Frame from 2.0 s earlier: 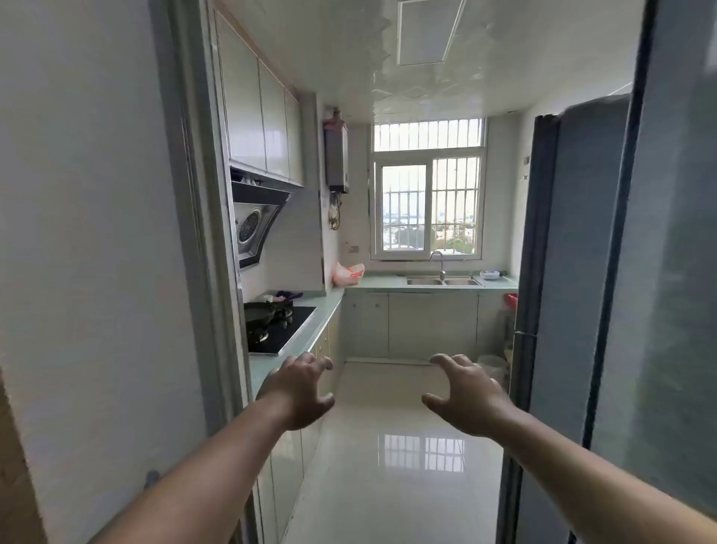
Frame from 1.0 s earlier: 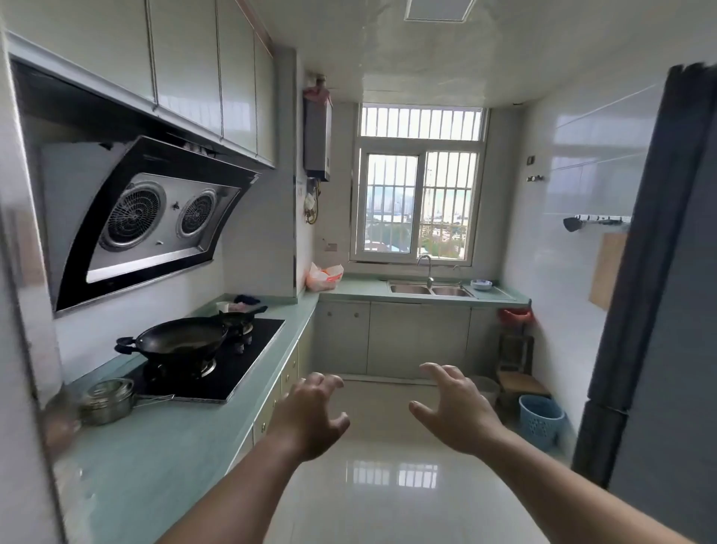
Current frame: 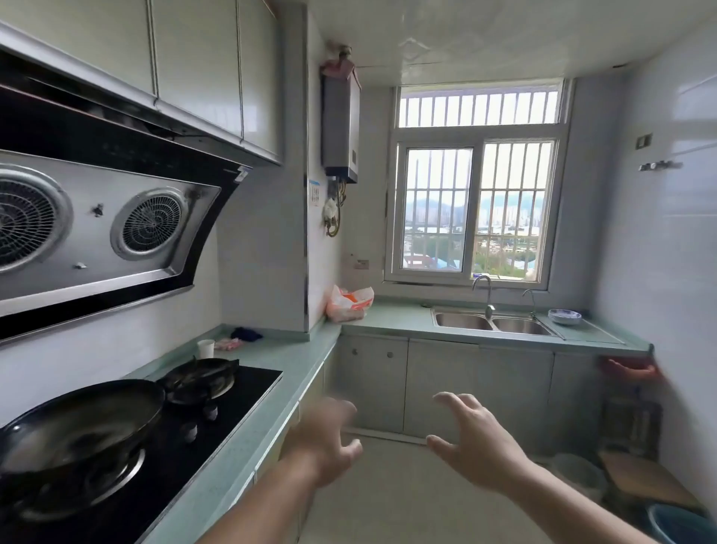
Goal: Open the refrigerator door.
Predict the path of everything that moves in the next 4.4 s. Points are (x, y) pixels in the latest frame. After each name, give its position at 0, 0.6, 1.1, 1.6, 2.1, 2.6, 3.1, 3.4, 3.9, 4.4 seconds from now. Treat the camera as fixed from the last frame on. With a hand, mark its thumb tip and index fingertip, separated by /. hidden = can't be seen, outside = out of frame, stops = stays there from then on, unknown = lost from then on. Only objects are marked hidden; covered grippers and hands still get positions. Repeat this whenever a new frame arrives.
left hand: (362, 433)/(357, 403) (353, 336)/(353, 324) (459, 311)/(462, 303) (596, 326)/(610, 317) outside outside outside outside outside outside
right hand: (426, 431)/(431, 392) (393, 335)/(399, 320) (490, 319)/(501, 308) (624, 337)/(653, 330) outside outside outside outside outside (693, 326)/(691, 332)

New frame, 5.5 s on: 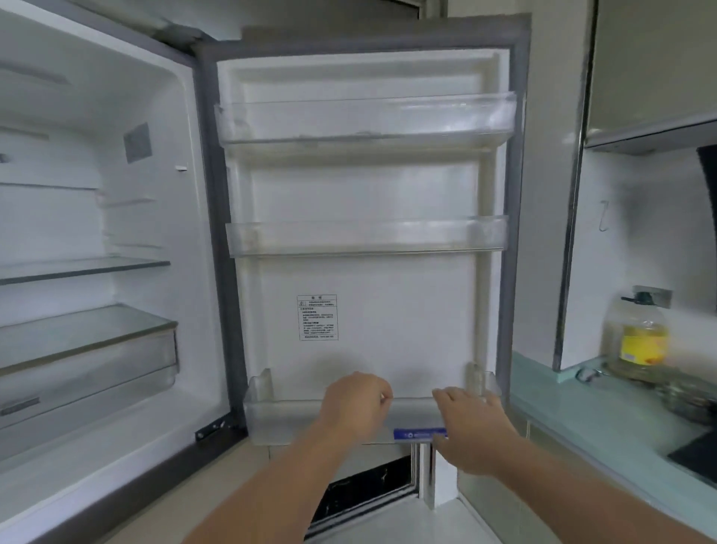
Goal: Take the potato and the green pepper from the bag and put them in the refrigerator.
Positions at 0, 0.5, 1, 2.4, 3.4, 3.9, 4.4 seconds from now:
upper refrigerator door: (370, 241) (350, 248) (350, 248) hidden hidden hidden hidden
blue marker pen: (421, 433) (415, 386) (418, 370) hidden hidden hidden hidden
left hand: (383, 392)/(390, 392) (388, 373)/(398, 374) (421, 377)/(430, 362) unknown
right hand: (434, 425)/(430, 390) (443, 386)/(433, 364) (459, 396)/(460, 356) unknown

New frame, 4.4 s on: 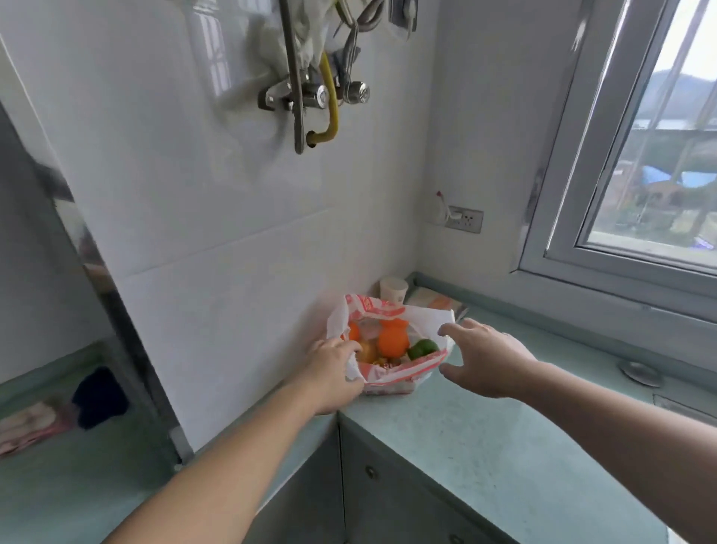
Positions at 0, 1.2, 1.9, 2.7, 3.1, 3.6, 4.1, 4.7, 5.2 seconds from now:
yellow-brown potato: (366, 351) hidden (370, 338) (465, 318) (593, 410) hidden hidden hidden hidden
green bell pepper: (422, 350) (415, 351) (422, 333) (541, 340) outside hidden hidden hidden hidden
left hand: (362, 374)/(363, 344) (378, 360)/(380, 338) (381, 350)/(376, 337) (479, 328)/(477, 310) (613, 432)/(616, 409) unknown
right hand: (435, 358)/(434, 325) (407, 364)/(409, 342) (415, 327)/(415, 323) (522, 325)/(537, 317) (692, 492)/outside unknown

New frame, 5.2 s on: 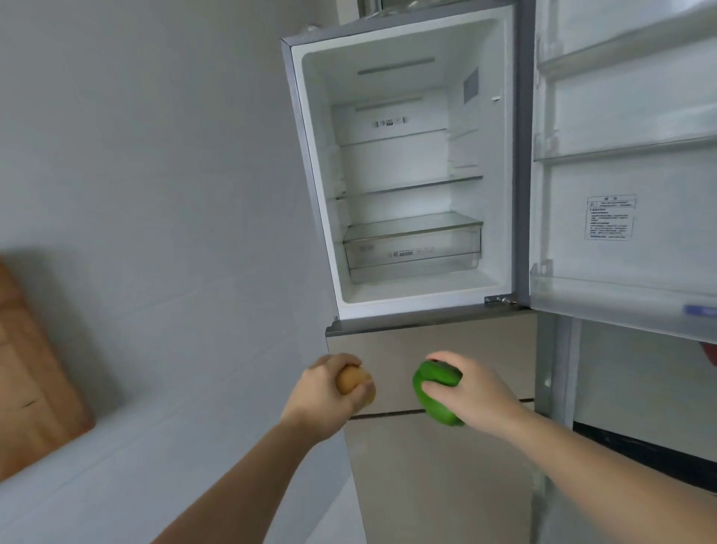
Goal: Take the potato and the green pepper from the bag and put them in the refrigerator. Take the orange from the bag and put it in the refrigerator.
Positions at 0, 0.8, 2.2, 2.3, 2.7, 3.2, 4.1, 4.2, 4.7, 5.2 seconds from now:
yellow-brown potato: (354, 384) (382, 239) hidden hidden (395, 210) (395, 210) hidden hidden hidden hidden
green bell pepper: (439, 391) (413, 255) hidden hidden (416, 207) (416, 207) hidden hidden hidden hidden
left hand: (370, 381)/(363, 362) (390, 247)/(383, 228) unknown
right hand: (424, 385)/(420, 364) (406, 254)/(408, 242) unknown

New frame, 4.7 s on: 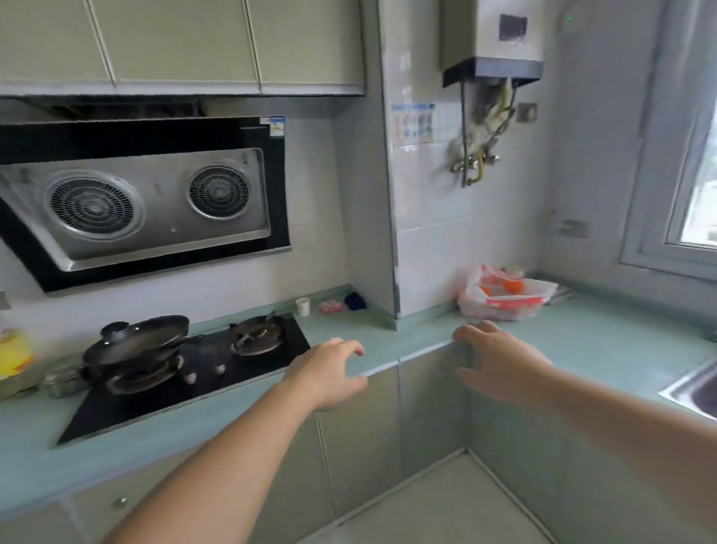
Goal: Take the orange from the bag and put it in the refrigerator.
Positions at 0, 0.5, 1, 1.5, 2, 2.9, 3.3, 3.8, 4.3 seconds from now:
orange: hidden hidden (524, 296) (524, 296) (524, 296) (521, 294) (521, 296) (524, 268) (528, 260)
orange: (514, 285) (514, 285) (514, 285) (514, 285) (514, 285) (517, 283) (519, 283) (505, 278) (492, 265)
left hand: (368, 374)/(367, 350) (486, 349)/(480, 328) (489, 311)/(487, 300) (482, 281)/(483, 275) (498, 275)/(497, 273) (516, 287)/(520, 274) (524, 285)/(522, 277) (518, 271)/(513, 273) (502, 261)/(496, 260)
right hand: (454, 371)/(448, 334) (558, 348)/(556, 317) (534, 308)/(534, 289) (514, 279)/(517, 265) (524, 274)/(525, 269) (512, 295)/(518, 292) (513, 295)/(520, 299) (519, 262)/(523, 269) (515, 262)/(522, 260)

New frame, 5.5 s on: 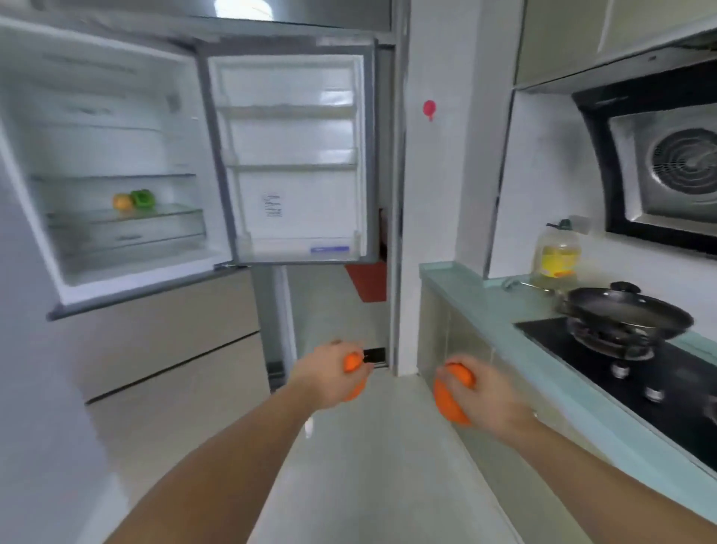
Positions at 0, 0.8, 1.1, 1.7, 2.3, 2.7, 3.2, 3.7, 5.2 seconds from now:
orange: (455, 393) (143, 308) (133, 292) (154, 236) (137, 159) (137, 162) (144, 163) (153, 163) (121, 154)
orange: (353, 375) (44, 331) (54, 287) (97, 214) (103, 156) (106, 164) (110, 165) (122, 167) (107, 155)
left hand: (370, 363)/(363, 360) (65, 314)/(68, 313) (71, 277)/(70, 275) (111, 207)/(105, 205) (109, 152)/(100, 141) (117, 164)/(103, 153) (112, 167)/(109, 154) (124, 166)/(119, 152) (152, 177)/(157, 159)
right hand: (437, 369)/(440, 370) (122, 300)/(130, 294) (114, 287)/(126, 282) (142, 229)/(145, 228) (127, 158)/(137, 143) (123, 163)/(130, 154) (136, 162)/(135, 153) (153, 165)/(147, 153) (164, 178)/(171, 162)

